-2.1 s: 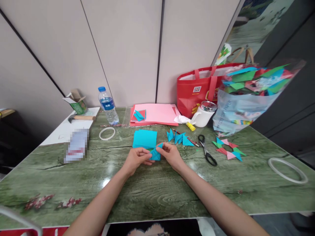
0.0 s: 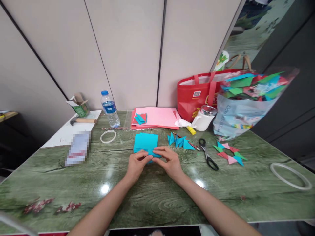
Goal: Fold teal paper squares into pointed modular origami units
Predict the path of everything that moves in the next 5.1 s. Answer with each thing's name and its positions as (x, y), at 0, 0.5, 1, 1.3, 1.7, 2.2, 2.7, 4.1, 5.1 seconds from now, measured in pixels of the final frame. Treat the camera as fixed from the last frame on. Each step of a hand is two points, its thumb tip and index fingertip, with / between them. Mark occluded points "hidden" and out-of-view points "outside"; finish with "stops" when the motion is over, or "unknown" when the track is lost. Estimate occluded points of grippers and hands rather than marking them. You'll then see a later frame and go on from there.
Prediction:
teal folded origami unit: (153, 155) (153, 154) (156, 156) (157, 156) (158, 157) (159, 156) (159, 156) (155, 152) (167, 138)
left hand: (153, 156)/(150, 159) (153, 156)/(150, 150) (154, 155)/(156, 162) (159, 162)/(160, 162) (158, 160)/(157, 163) (157, 161)/(157, 166) (156, 159)/(155, 165) (153, 155)/(151, 160) (145, 151)/(146, 148)
right hand: (154, 159)/(152, 152) (156, 154)/(155, 153) (156, 153)/(154, 153) (156, 153)/(155, 154) (156, 154)/(155, 155) (155, 156)/(153, 156) (154, 158)/(155, 153) (159, 151)/(160, 152) (175, 141)/(170, 146)

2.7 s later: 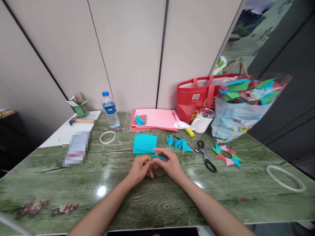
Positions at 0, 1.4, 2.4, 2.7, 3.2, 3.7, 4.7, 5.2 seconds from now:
teal folded origami unit: (158, 157) (155, 153) (167, 140) (170, 143) (175, 150) stops
teal paper square: (145, 143) (145, 143) (146, 144) (147, 144) (149, 148) (151, 148) (142, 146) (146, 153)
left hand: (155, 160)/(155, 166) (153, 156)/(151, 161) (145, 152)/(146, 149) (142, 154)/(146, 148) (144, 153)/(146, 147) (153, 162)/(156, 159) (142, 149)/(136, 142) (150, 156)/(147, 151)
right hand: (154, 159)/(154, 154) (159, 152)/(159, 153) (175, 142)/(169, 148) (167, 146)/(164, 143) (157, 155)/(153, 154) (160, 152)/(156, 152) (154, 161)/(155, 146) (154, 160)/(155, 149)

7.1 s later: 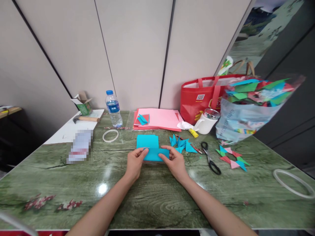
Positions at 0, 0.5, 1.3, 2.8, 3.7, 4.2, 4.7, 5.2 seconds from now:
teal paper square: (156, 154) (156, 155) (157, 158) (157, 156) (158, 161) (158, 161) (157, 156) (157, 155)
left hand: (149, 150)/(149, 150) (149, 150)/(149, 151) (152, 152)/(152, 153) (159, 159)/(157, 158) (155, 157)/(157, 152) (156, 159)/(159, 155) (152, 155)/(155, 149) (152, 154)/(154, 148)
right hand: (161, 154)/(162, 148) (160, 155)/(162, 148) (161, 154)/(159, 152) (162, 152)/(161, 151) (160, 156)/(161, 153) (161, 156)/(162, 153) (157, 161)/(158, 155) (157, 160)/(159, 156)

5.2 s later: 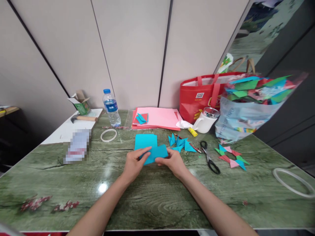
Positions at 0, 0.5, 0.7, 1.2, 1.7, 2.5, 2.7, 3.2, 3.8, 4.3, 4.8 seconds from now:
right hand: (155, 160)/(157, 156) (159, 157)/(161, 154) (160, 156)/(161, 155) (161, 152)/(160, 150) (161, 153)/(162, 151) (161, 153)/(161, 151) (161, 153)/(161, 151) (160, 154)/(160, 152) (155, 162)/(158, 152) (158, 160)/(159, 156) (160, 157)/(161, 149)

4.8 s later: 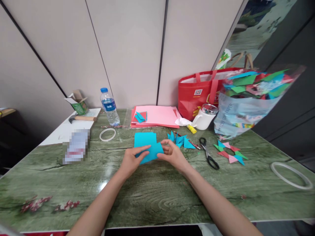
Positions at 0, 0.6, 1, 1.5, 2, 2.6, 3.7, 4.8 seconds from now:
teal paper square: (152, 153) (154, 161) (154, 155) (155, 154) (156, 152) (157, 151) (158, 151) (156, 154)
left hand: (149, 152)/(151, 147) (153, 160)/(155, 149) (155, 159)/(151, 146) (155, 158)/(153, 155) (155, 156)/(153, 154) (155, 155)/(150, 155) (154, 155)/(153, 157) (153, 158)/(156, 147)
right hand: (159, 155)/(160, 146) (156, 159)/(154, 158) (159, 153)/(157, 151) (159, 152)/(158, 149) (161, 150)/(159, 148) (161, 150)/(160, 147) (162, 149)/(161, 147) (161, 152)/(159, 150)

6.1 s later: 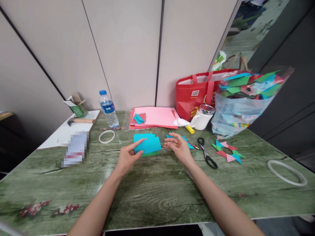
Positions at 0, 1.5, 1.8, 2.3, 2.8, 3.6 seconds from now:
teal paper square: (149, 146) (148, 148) (150, 148) (152, 149) (151, 147) (153, 154)
left hand: (144, 151)/(143, 138) (150, 152)/(151, 150) (152, 155)/(152, 152) (153, 156)/(153, 148) (151, 154)/(152, 146) (148, 153)/(147, 155)
right hand: (167, 143)/(170, 135) (151, 167)/(152, 143) (152, 163)/(152, 145) (151, 165)/(152, 146) (152, 163)/(152, 147) (155, 154)/(155, 156)

